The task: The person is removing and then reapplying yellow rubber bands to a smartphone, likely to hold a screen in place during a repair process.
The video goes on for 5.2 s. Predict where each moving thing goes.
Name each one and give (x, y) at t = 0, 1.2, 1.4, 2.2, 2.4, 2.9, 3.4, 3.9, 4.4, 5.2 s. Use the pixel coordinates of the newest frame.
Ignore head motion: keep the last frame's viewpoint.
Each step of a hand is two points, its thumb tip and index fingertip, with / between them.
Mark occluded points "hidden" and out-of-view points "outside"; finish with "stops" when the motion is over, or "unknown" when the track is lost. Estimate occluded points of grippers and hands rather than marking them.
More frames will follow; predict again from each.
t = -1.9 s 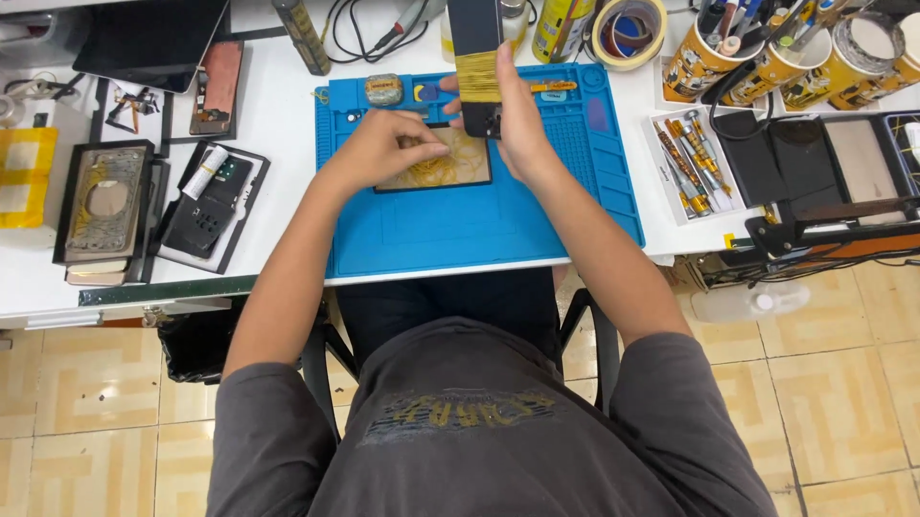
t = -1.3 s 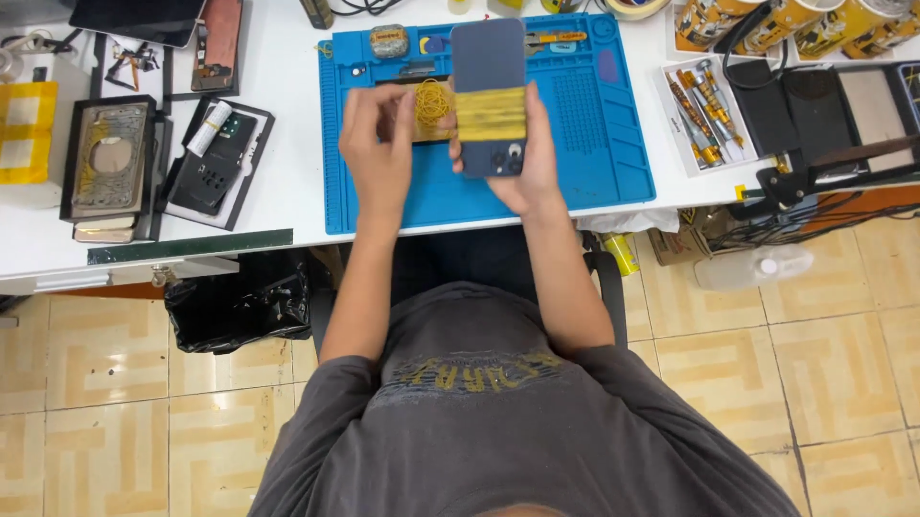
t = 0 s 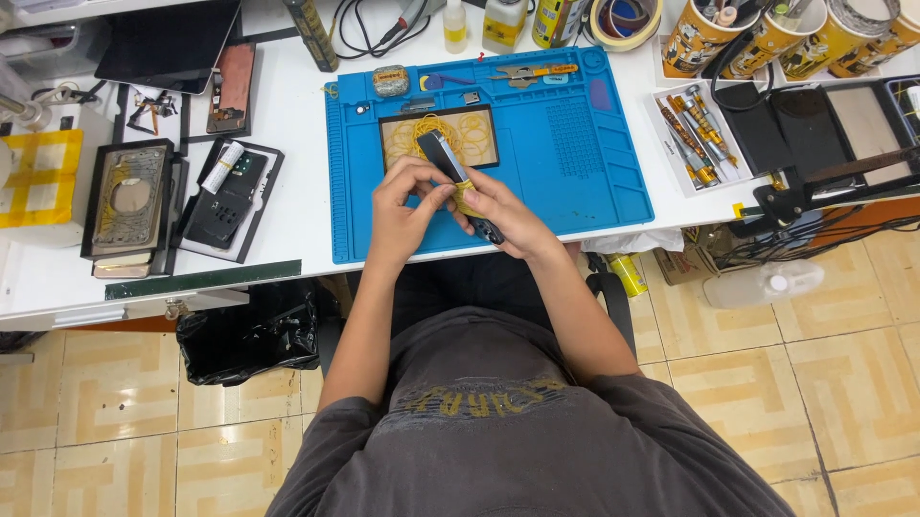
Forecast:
dark blue smartphone: (460, 187) (460, 188) (459, 190) (442, 190) (430, 219) (470, 174) (486, 159) (464, 180) stops
yellow rubber band: hidden hidden hidden (426, 196) (370, 175) (349, 159) (428, 133) hidden hidden hidden
left hand: (450, 180)/(449, 180) (450, 183)/(449, 183) (448, 183)/(447, 184) (427, 190)/(428, 193) (345, 169)/(355, 172) (331, 175)/(341, 170) (422, 130)/(419, 130) (462, 186)/(456, 175) (455, 178)/(453, 180) (447, 176)/(447, 179)
right hand: (463, 190)/(439, 165) (466, 190)/(437, 166) (464, 190)/(435, 169) (436, 221)/(436, 161) (432, 259)/(418, 181) (478, 180)/(452, 156) (504, 158)/(464, 147) (477, 185)/(451, 163) (468, 189)/(442, 159) (465, 195)/(440, 161)

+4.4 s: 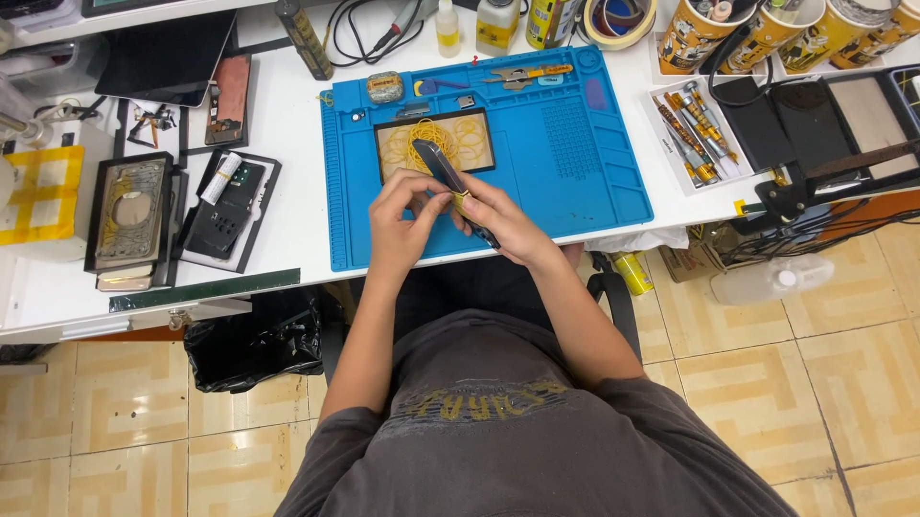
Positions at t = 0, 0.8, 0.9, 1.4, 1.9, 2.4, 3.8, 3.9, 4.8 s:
dark blue smartphone: (456, 191) (453, 195) (453, 195) (453, 197) (445, 188) (439, 205) (486, 168) (486, 168) (461, 185)
yellow rubber band: hidden (455, 199) (454, 200) (453, 202) (444, 208) (342, 188) (425, 134) (422, 133) hidden
left hand: (448, 188)/(446, 190) (440, 185)/(440, 189) (440, 187)/(440, 191) (439, 190)/(439, 194) (436, 202)/(441, 213) (302, 177)/(323, 176) (419, 123)/(420, 124) (409, 133)/(412, 138) (455, 183)/(452, 182)
right hand: (461, 198)/(435, 168) (458, 204)/(433, 171) (459, 202)/(434, 170) (460, 205)/(436, 172) (440, 216)/(436, 158) (446, 243)/(431, 177) (504, 170)/(466, 154) (505, 170)/(467, 153) (475, 191)/(448, 176)

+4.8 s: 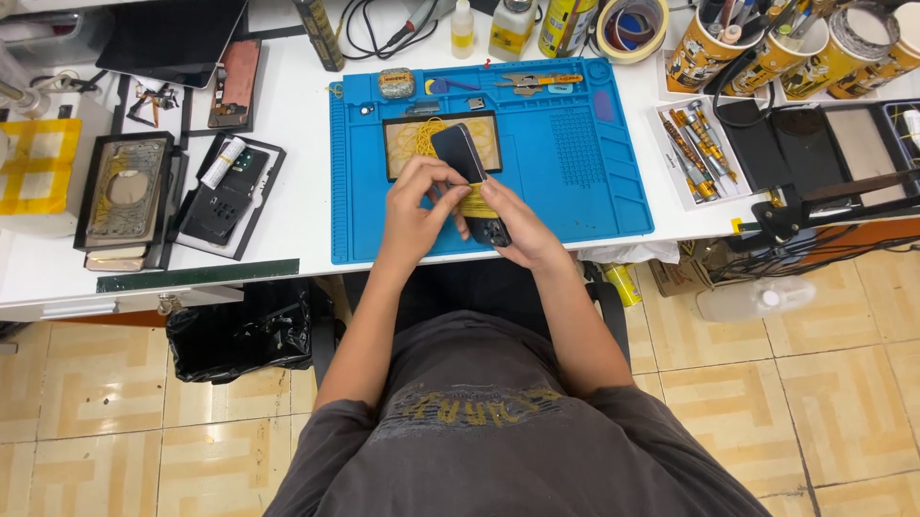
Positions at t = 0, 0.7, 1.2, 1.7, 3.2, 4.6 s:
dark blue smartphone: (470, 185) (471, 188) (469, 190) (464, 191) (497, 164) (475, 192)
yellow rubber band: hidden hidden (468, 193) (457, 192) (440, 129) hidden
left hand: (468, 182)/(465, 180) (468, 187)/(464, 185) (459, 183)/(460, 186) (444, 190)/(449, 192) (443, 120)/(446, 129) (468, 188)/(467, 189)
right hand: (484, 191)/(457, 176) (485, 190)/(459, 164) (483, 197)/(457, 171) (460, 205)/(450, 157) (512, 167)/(480, 150) (480, 200)/(457, 163)

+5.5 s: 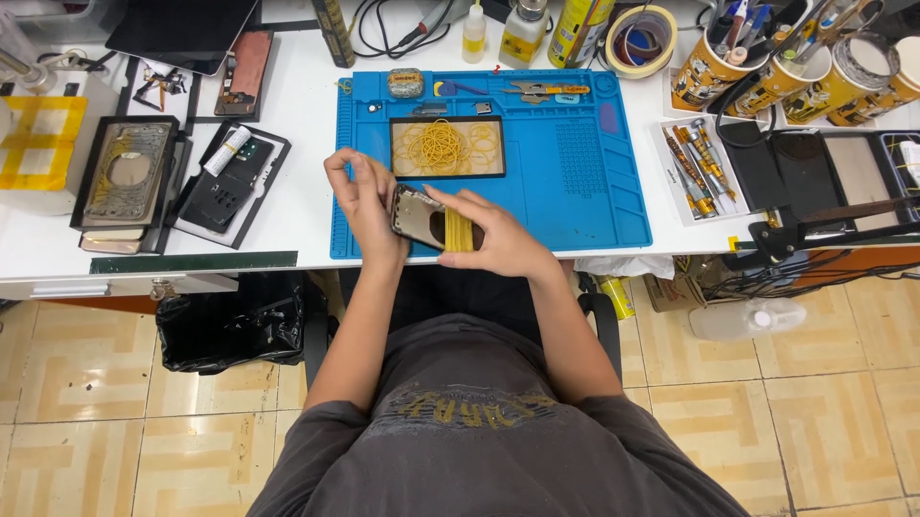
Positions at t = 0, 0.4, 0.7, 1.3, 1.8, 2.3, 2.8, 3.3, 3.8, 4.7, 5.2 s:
dark blue smartphone: (438, 223) (496, 177) (497, 174) (497, 176) (496, 175) (498, 176) (492, 178) (480, 187) stops
yellow rubber band: (359, 169) (399, 164) (423, 155) (444, 130) (421, 141) (439, 131) hidden hidden hidden hidden hidden
left hand: (352, 156)/(359, 159) (377, 152)/(394, 166) (419, 157)/(429, 180) (443, 132)/(444, 144) (408, 136)/(409, 151) (426, 128)/(429, 136) (457, 148)/(452, 147) (477, 189)/(477, 189) (474, 188)/(475, 189) (475, 191)/(474, 191) (484, 210)/(478, 211)
right hand: (439, 263)/(431, 191) (501, 186)/(482, 147) (507, 180)/(485, 147) (507, 182)/(483, 150) (506, 183)/(484, 148) (506, 182)/(486, 146) (503, 183)/(475, 157) (487, 195)/(465, 165) (486, 199)/(463, 163) (486, 200)/(463, 165) (483, 202)/(476, 154)

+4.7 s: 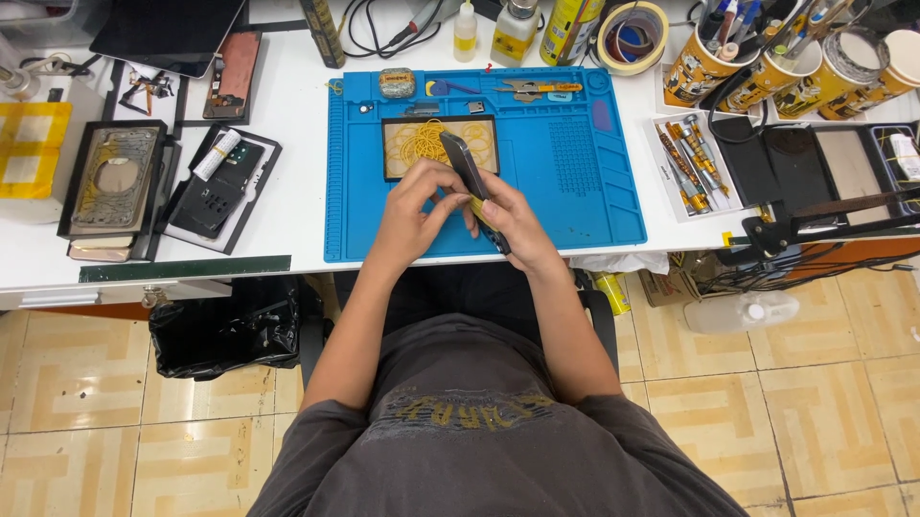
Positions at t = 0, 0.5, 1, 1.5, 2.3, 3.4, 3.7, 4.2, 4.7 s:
dark blue smartphone: (474, 191) (477, 188) (445, 221) (498, 171) (482, 183) stops
yellow rubber band: (476, 203) (474, 211) (334, 156) (450, 167) hidden hidden hidden hidden hidden
left hand: (469, 192)/(468, 192) (478, 212)/(472, 213) (326, 150)/(339, 152) (452, 137)/(456, 146) (471, 185)/(468, 170) (458, 191)/(462, 194) stops
right hand: (480, 201)/(457, 165) (477, 203)/(469, 155) (439, 260)/(427, 186) (508, 176)/(479, 151) (487, 188)/(465, 157) (483, 202)/(466, 160) stops

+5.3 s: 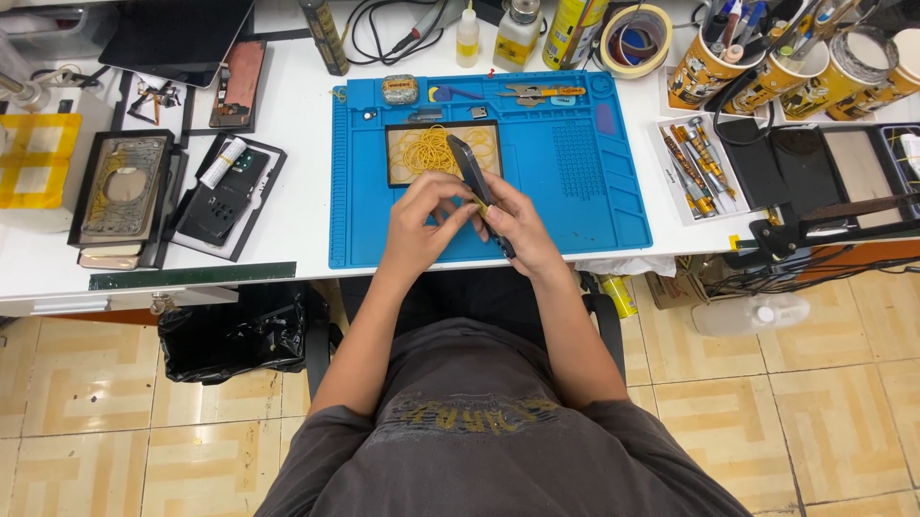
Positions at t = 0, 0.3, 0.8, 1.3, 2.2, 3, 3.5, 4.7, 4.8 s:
dark blue smartphone: (480, 195) (479, 196) (480, 199) (480, 198) (447, 197) (476, 79) (499, 58) (461, 100) (459, 101)
yellow rubber band: (480, 205) (480, 208) (482, 210) (482, 212) (425, 179) (417, 84) (458, 132) hidden hidden
left hand: (472, 198)/(473, 193) (471, 199)/(471, 198) (472, 201)/(470, 198) (471, 204)/(474, 208) (397, 176)/(408, 181) (411, 70)/(415, 73) (460, 127)/(457, 128) (460, 116)/(462, 106) (456, 113)/(458, 107)
right hand: (484, 207)/(466, 169) (483, 211)/(465, 172) (486, 214)/(465, 175) (487, 214)/(467, 174) (440, 232)/(442, 168) (467, 116)/(480, 34) (518, 52)/(471, 68) (474, 93)/(452, 79) (475, 101)/(443, 82)

